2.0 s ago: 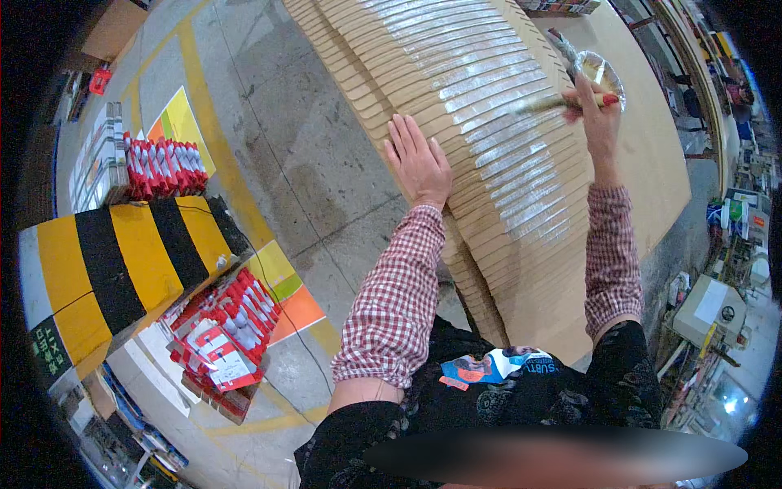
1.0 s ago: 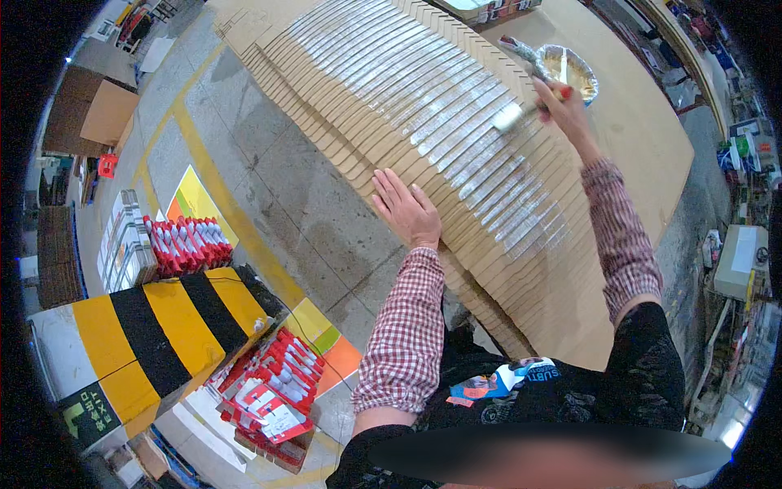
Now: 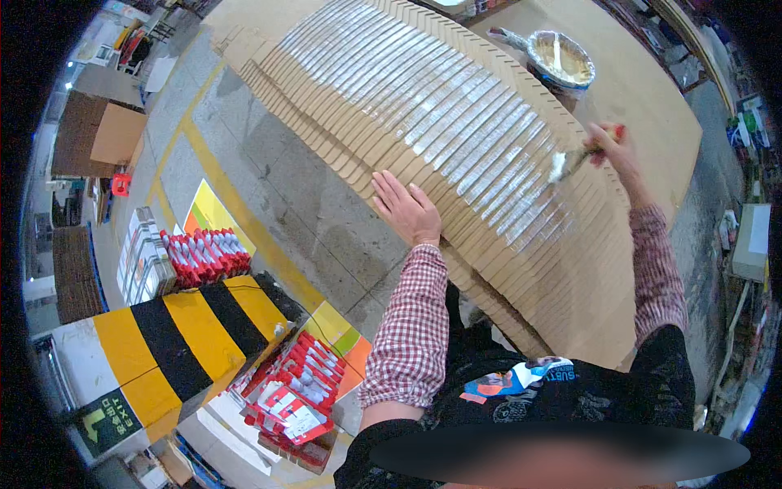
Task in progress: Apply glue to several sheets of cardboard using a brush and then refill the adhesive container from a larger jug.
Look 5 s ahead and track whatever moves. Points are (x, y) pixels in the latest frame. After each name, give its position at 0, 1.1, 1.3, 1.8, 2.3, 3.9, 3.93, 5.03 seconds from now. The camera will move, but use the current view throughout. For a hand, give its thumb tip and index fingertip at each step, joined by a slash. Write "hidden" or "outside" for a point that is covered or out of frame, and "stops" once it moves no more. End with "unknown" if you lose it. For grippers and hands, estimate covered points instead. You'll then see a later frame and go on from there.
red-tipped glue brush: (584, 155) (527, 79) (543, 100) (588, 158) (582, 167) (602, 192) (604, 201) (488, 53)
right hand: (592, 122)/(589, 130) (528, 53)/(529, 69) (541, 67)/(544, 87) (587, 124)/(586, 144) (576, 134)/(578, 154) (599, 163)/(600, 178) (605, 174)/(607, 190) (492, 39)/(490, 49)

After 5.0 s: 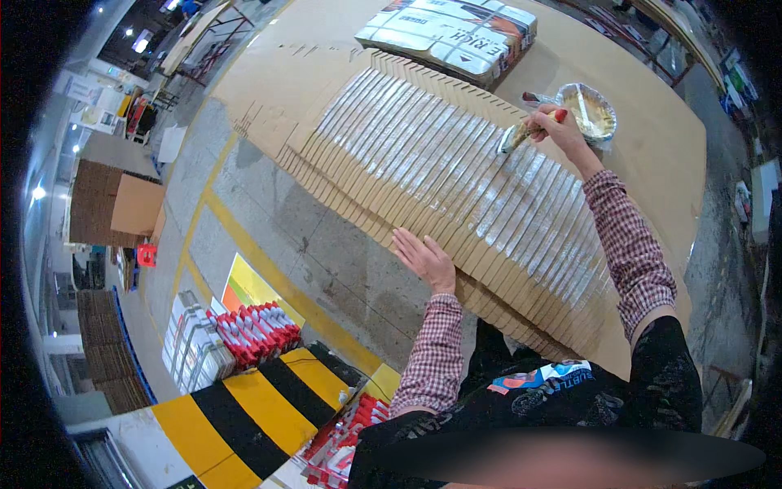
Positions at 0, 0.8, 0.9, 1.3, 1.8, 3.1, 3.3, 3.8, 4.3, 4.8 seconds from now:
red-tipped glue brush: (530, 130) (611, 181) (641, 185) (710, 272) (702, 320) (704, 205) (705, 208) (701, 218) (631, 286) (650, 268)
plastic-lined glue pot with handle: (586, 114) (586, 114) (586, 114) (586, 119) (594, 120) (676, 205) stops
left hand: (428, 235)/(400, 228) (393, 213)/(377, 197) (449, 141)/(448, 127) (539, 103)/(536, 101) (554, 111)/(550, 106) (533, 332)/(506, 324) (533, 330)/(506, 327) (551, 316)/(525, 313) (557, 304)/(532, 302) unknown
right hand: (533, 114)/(532, 124) (628, 169)/(623, 180) (665, 185)/(656, 189) (729, 292)/(722, 284) (712, 340)/(712, 335) (714, 192)/(708, 200) (722, 197)/(714, 200) (717, 210)/(710, 208) (632, 282)/(631, 281) (657, 261)/(652, 264)

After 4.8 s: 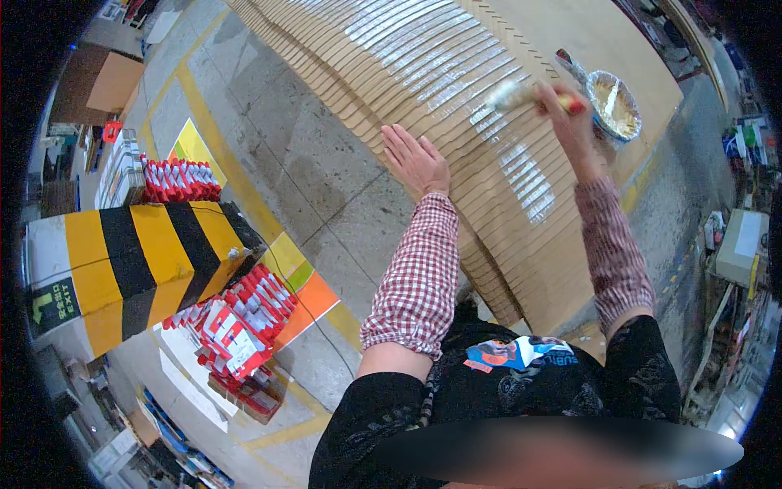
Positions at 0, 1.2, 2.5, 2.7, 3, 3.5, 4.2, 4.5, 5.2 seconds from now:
red-tipped glue brush: (535, 98) (523, 60) (586, 122) (505, 45) (507, 90) (474, 94) (497, 150) (500, 129) (527, 93)
right hand: (541, 85)/(540, 98) (532, 41)/(532, 56) (604, 107)/(597, 116) (514, 29)/(511, 41) (495, 65)/(506, 80) (470, 83)/(483, 97) (501, 145)/(510, 151) (512, 125)/(516, 136) (543, 84)/(534, 87)

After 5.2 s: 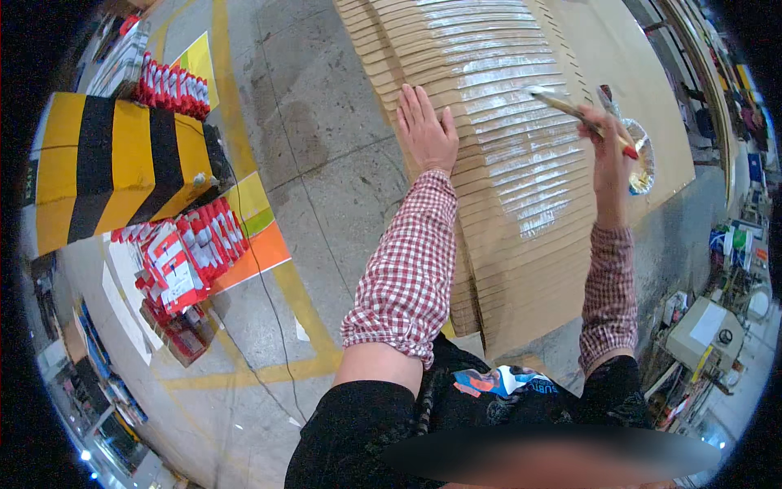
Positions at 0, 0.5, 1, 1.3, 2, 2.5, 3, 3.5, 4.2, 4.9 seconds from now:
red-tipped glue brush: (582, 116) (562, 130) (513, 107) (523, 108) (570, 157) (577, 120) (576, 87) (566, 58) (534, 87) (477, 60)
right hand: (601, 114)/(590, 113) (574, 124)/(564, 134) (524, 99)/(518, 111) (533, 93)/(525, 107) (577, 131)/(571, 141) (587, 107)/(579, 112) (586, 76)/(576, 81) (580, 48)/(569, 52) (528, 60)/(528, 71) (482, 48)/(489, 57)

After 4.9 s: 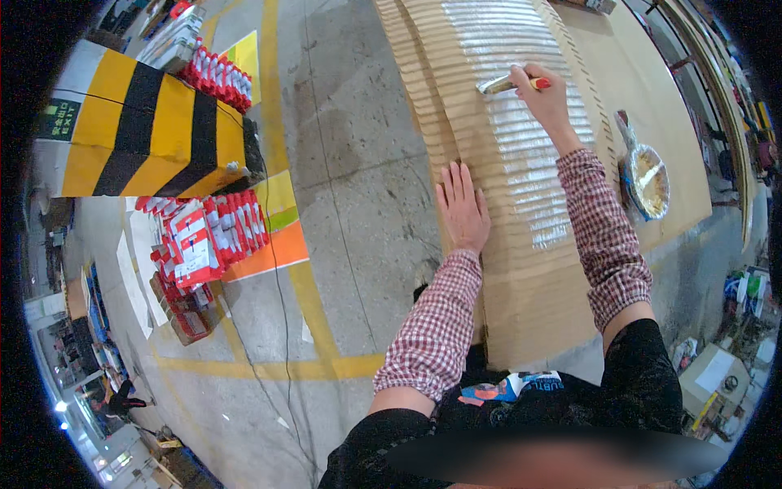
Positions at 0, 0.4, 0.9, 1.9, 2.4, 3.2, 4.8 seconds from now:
red-tipped glue brush: (512, 83) (552, 209) (551, 195) (646, 183) (667, 184) (595, 216) (636, 188)
right hand: (517, 72)/(523, 82) (553, 206)/(556, 214) (552, 191)/(555, 202) (656, 173)/(655, 174) (678, 179)/(675, 180) (597, 212)/(601, 217) (655, 194)/(645, 187)

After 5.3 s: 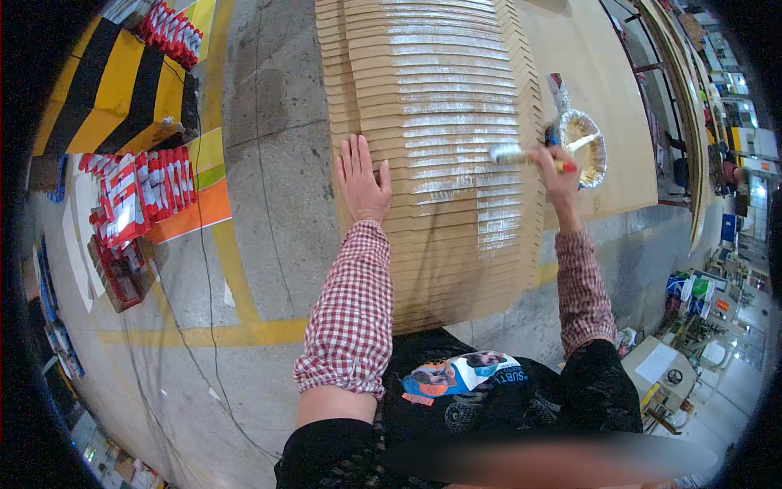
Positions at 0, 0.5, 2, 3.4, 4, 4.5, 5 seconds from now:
red-tipped glue brush: (534, 158) (537, 175) (513, 120) (540, 156) (497, 191) (475, 196) (480, 188)
right hand: (541, 151)/(535, 153) (546, 173)/(540, 176) (521, 113)/(522, 129) (551, 146)/(548, 155) (504, 170)/(507, 187) (474, 193)/(486, 207) (485, 195)/(491, 204)

